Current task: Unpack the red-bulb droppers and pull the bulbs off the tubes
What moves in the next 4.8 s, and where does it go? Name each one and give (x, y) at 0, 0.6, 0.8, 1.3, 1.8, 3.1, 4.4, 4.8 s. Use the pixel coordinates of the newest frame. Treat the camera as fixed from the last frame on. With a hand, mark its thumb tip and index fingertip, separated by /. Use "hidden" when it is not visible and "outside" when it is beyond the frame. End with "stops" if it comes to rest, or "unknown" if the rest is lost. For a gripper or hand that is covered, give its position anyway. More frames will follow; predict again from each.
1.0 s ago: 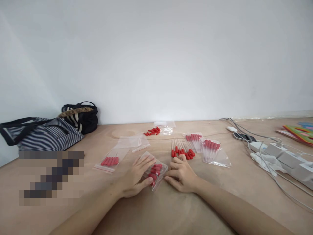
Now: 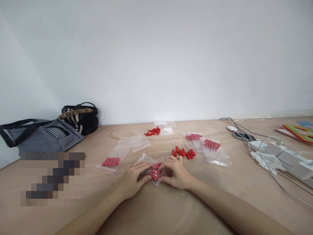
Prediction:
bunch of red-bulb droppers: (155, 174) (158, 172) (158, 171) (161, 172) (165, 170) (171, 148) (169, 151) (169, 151)
left hand: (151, 176)/(153, 166) (149, 174)/(153, 167) (148, 173)/(153, 167) (148, 174)/(153, 167) (147, 173)/(152, 167) (141, 172)/(148, 168) stops
right hand: (158, 182)/(159, 174) (157, 176)/(156, 175) (156, 174)/(157, 173) (159, 177)/(158, 176) (165, 177)/(162, 169) (171, 151)/(169, 153) (167, 164)/(165, 164) (161, 172)/(161, 170)

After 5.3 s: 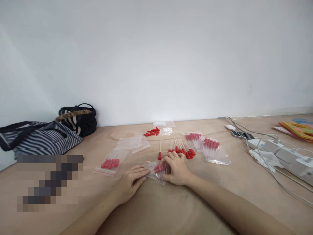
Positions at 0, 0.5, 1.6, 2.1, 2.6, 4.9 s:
clear zip bag: (156, 171) (155, 171) (154, 173) (156, 172) (156, 170) (119, 149)
clear zip bag: (112, 163) (112, 163) (112, 163) (112, 163) (112, 163) (109, 176)
bunch of red-bulb droppers: (158, 168) (161, 173) (164, 173) (168, 169) (185, 139) (156, 152)
left hand: (145, 177)/(152, 172) (144, 177)/(151, 172) (144, 176)/(150, 171) (144, 176)/(150, 171) (143, 176)/(149, 171) (112, 171)/(109, 175)
right hand: (159, 176)/(161, 165) (159, 180)/(163, 171) (163, 178)/(163, 176) (170, 173)/(166, 173) (186, 139)/(184, 138) (165, 158)/(164, 160)

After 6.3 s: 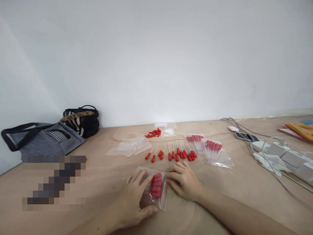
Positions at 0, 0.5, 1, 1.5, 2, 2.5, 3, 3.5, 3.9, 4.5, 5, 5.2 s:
clear zip bag: (151, 187) (152, 182) (152, 183) (149, 183) (149, 188) (149, 189) (149, 193) stops
left hand: (155, 206)/(155, 174) (162, 193)/(162, 172) (170, 201)/(168, 170) (170, 192)/(166, 164) (163, 175)/(171, 168) (165, 172)/(166, 178) (163, 171)/(166, 179) (167, 177)/(165, 178) (164, 173)/(166, 179) (164, 173)/(167, 179) (166, 175)/(167, 181) (166, 176)/(166, 181)
right hand: (169, 180)/(166, 181) (174, 183)/(172, 182) (174, 176)/(172, 177) (170, 183)/(169, 181) (169, 178)/(170, 183) (170, 177)/(172, 181) (168, 180)/(169, 183) (169, 180)/(170, 185) (169, 180)/(171, 185) (169, 181)/(169, 185) (168, 180)/(171, 185) (168, 178)/(172, 185)

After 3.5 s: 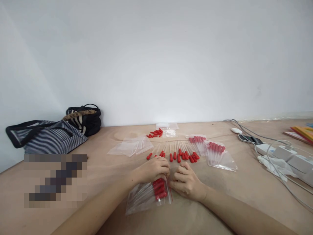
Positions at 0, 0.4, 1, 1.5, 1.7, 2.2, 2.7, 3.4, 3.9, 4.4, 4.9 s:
clear zip bag: (149, 195) (150, 196) (149, 195) (150, 195) (150, 195) (156, 185) (159, 181) (159, 181) (159, 181) (161, 180) (160, 179)
bunch of red-bulb droppers: (159, 189) (159, 189) (159, 189) (160, 189) (160, 189) (161, 179) (164, 179) (166, 179) (168, 178) (173, 178) (174, 174)
left hand: (168, 178)/(166, 179) (165, 174)/(167, 180) (165, 174)/(168, 180) (167, 176)/(168, 182) (167, 177)/(167, 183) (154, 197)/(157, 167) (154, 194)/(161, 171) (154, 190)/(161, 173) (155, 187)/(162, 177) stops
right hand: (171, 181)/(171, 187) (171, 182)/(172, 186) (170, 183)/(170, 186) (169, 181)/(172, 186) (170, 180)/(173, 186) (172, 179)/(172, 179) (172, 176)/(172, 180) (168, 191)/(170, 180) (167, 187)/(170, 177) (174, 184)/(177, 177) (173, 180)/(172, 177)

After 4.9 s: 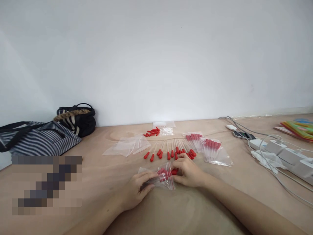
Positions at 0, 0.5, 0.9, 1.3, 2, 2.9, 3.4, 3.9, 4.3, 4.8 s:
bunch of red-bulb droppers: (172, 172) (171, 173) (188, 146) (177, 147) (174, 152) (172, 152) (172, 152) (172, 152) (172, 152) hidden
bunch of red-bulb droppers: (164, 176) (163, 176) (159, 174) (159, 174) (159, 174) (166, 178) (171, 178) (178, 168) (190, 144) (174, 153)
right hand: (171, 179)/(170, 175) (173, 176)/(165, 175) (192, 146)/(189, 142) (178, 148)/(173, 149) (174, 165)/(172, 158) (168, 186)/(170, 177) (171, 186)/(171, 181) (178, 171)/(177, 171) (191, 145)/(191, 144) (177, 156)/(173, 155)

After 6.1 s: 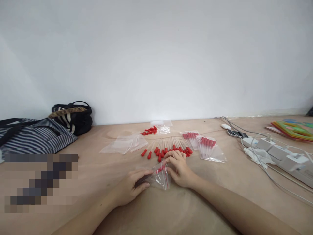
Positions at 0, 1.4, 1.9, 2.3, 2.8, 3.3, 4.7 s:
clear zip bag: (156, 176) (113, 146) (118, 146) (119, 144) stops
zip bag of red-bulb droppers: (210, 149) (210, 149) (210, 149) (210, 149) (207, 148) (206, 148) (144, 198)
red-bulb dropper: (160, 170) (178, 147) hidden hidden hidden hidden hidden
red-bulb dropper: (144, 153) (144, 153) (144, 153) (144, 153) (150, 155) stops
left hand: (147, 184)/(154, 173) (107, 148)/(103, 144) (125, 154)/(122, 145) (126, 155)/(126, 151) (151, 159)/(153, 153) (155, 156)/(154, 150) (154, 168)/(160, 165)
right hand: (168, 169)/(165, 167) (176, 147)/(179, 150) (174, 149)/(177, 151) (178, 148)/(179, 149) (206, 139)/(212, 138) (209, 138)/(211, 143) (158, 177)/(163, 184)

